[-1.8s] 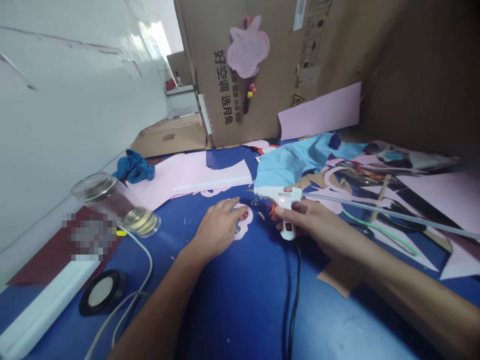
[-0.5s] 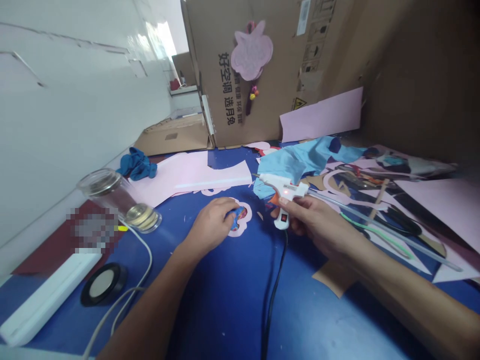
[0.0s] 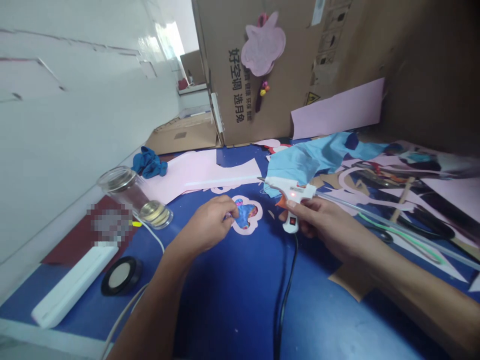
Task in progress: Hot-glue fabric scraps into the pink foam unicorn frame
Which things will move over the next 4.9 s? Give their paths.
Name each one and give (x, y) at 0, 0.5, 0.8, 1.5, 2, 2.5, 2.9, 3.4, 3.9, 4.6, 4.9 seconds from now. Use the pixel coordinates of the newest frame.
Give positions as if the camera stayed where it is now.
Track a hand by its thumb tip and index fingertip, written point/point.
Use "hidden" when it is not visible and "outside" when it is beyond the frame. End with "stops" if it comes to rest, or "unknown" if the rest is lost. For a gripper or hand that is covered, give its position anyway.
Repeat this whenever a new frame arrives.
white hot glue gun: (290, 194) (284, 203) (273, 207) (270, 207) (270, 206) (270, 205) (271, 206) (274, 205) (290, 228) (273, 233) (272, 233)
left hand: (229, 220)/(239, 223) (234, 230)/(245, 233) (239, 231)/(245, 232) (239, 227)/(244, 231) (236, 225)/(242, 232) (239, 229)/(240, 235) (243, 230)/(241, 237) (239, 225)/(240, 236) (239, 225)/(242, 234) stops
right hand: (282, 200)/(281, 217) (277, 207)/(269, 213) (270, 213)/(260, 218) (267, 212)/(257, 217) (267, 213)/(257, 217) (267, 213)/(258, 218) (266, 212)/(256, 215) (269, 213)/(262, 221) (286, 242)/(295, 259) (271, 246)/(273, 253) (269, 247)/(276, 256)

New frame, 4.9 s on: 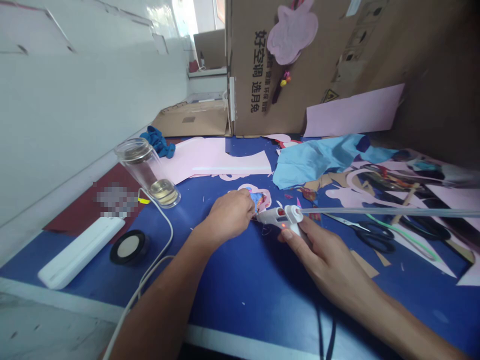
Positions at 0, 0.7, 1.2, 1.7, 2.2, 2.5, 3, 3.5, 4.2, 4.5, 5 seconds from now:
white hot glue gun: (285, 218) (286, 217) (289, 216) (292, 215) (311, 213) (315, 211) stops
left hand: (250, 211)/(249, 218) (250, 212)/(249, 218) (250, 212)/(249, 218) (250, 212)/(251, 218) (246, 212)/(253, 218) (240, 203)/(248, 206) (242, 210)/(246, 216) (248, 212)/(247, 215) (252, 210)/(247, 216) stops
right hand: (283, 229)/(286, 240) (286, 229)/(289, 241) (288, 228)/(290, 238) (291, 226)/(294, 239) (308, 217)/(308, 238) (311, 214)/(308, 234) stops

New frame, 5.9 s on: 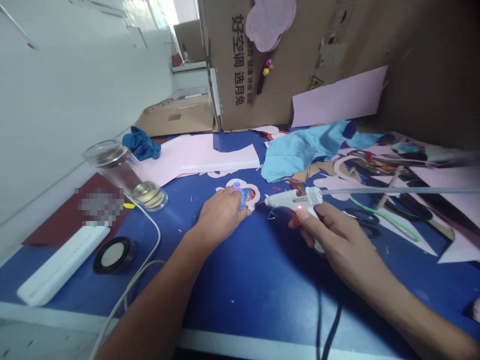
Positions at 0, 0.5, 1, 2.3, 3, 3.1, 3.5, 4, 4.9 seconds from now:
white hot glue gun: (299, 202) (301, 200) (307, 195) (311, 194) (311, 195) (310, 194) (307, 195) (308, 192) (294, 182)
left hand: (247, 210)/(239, 209) (235, 189)/(234, 191) (252, 198)/(250, 185) (250, 196)/(250, 182) (232, 181)/(231, 170) (219, 169)/(218, 159) (242, 192)/(240, 178) (256, 195)/(250, 179) (254, 197)/(253, 185)
right hand: (295, 207)/(295, 227) (298, 205)/(297, 222) (304, 200)/(302, 221) (306, 200)/(301, 219) (307, 199)/(302, 219) (307, 199)/(302, 219) (305, 200)/(301, 220) (306, 196)/(302, 214) (292, 186)/(292, 201)

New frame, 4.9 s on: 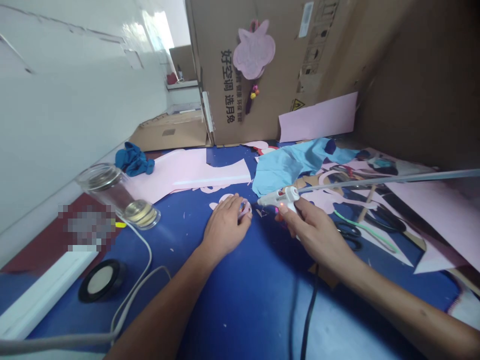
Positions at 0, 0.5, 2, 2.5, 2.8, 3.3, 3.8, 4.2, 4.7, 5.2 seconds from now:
white hot glue gun: (282, 200) (268, 194) (267, 195) (272, 199) (287, 197) (290, 195) (290, 195) (291, 195) (293, 193) (295, 193)
left hand: (246, 213)/(246, 200) (241, 209)/(244, 199) (242, 209)/(244, 199) (245, 208)/(245, 199) (248, 211)/(244, 201) (250, 213)/(246, 203) (253, 216)/(248, 202) (255, 217)/(249, 202) (257, 218)/(250, 203) (258, 221)/(251, 204)
right hand: (280, 204)/(281, 218) (266, 198)/(270, 210) (268, 202)/(275, 212) (273, 205)/(278, 216) (284, 203)/(291, 219) (289, 201)/(293, 217) (289, 201)/(292, 217) (289, 201)/(293, 218) (291, 199)/(296, 217) (292, 197)/(297, 215)

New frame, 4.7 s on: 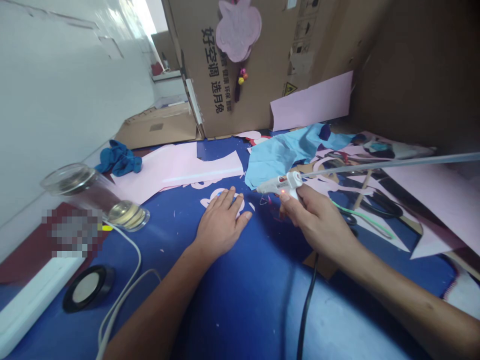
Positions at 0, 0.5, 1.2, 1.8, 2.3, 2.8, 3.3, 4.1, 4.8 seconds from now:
left hand: (249, 213)/(242, 197) (251, 215)/(243, 198) (252, 217)/(244, 197) (230, 198)/(226, 184) (235, 204)/(233, 190) (241, 208)/(239, 193) (250, 215)/(245, 196) (233, 201)/(227, 187) (244, 207)/(238, 189)

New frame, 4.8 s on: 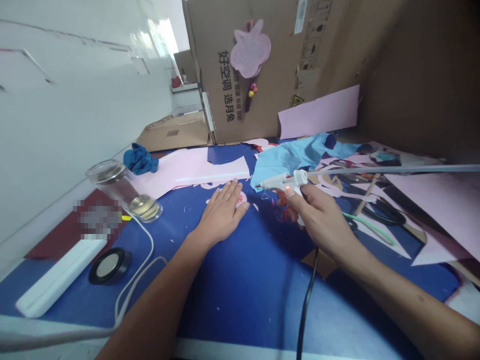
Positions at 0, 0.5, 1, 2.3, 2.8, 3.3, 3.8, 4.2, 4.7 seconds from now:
white hot glue gun: (289, 184) (286, 190) (276, 191) (180, 217) (176, 219) stops
pink foam unicorn frame with fabric scraps: (238, 201) (233, 203) (226, 203) (228, 205) (226, 205) (228, 207) (234, 208) (240, 209) (276, 187)
left hand: (248, 206)/(244, 190) (221, 189)/(222, 189) (272, 224)/(270, 231) (168, 241)/(167, 238) (221, 235)/(224, 231) (221, 238)/(224, 233) (220, 239)/(228, 225) (221, 239)/(228, 223) (234, 175)/(224, 160)
right hand: (283, 188)/(284, 204) (279, 188)/(274, 200) (273, 193)/(266, 200) (231, 192)/(234, 185) (229, 193)/(232, 187) (226, 192)/(229, 186) (218, 184)/(220, 179) (226, 189)/(228, 185) (285, 169)/(287, 169)

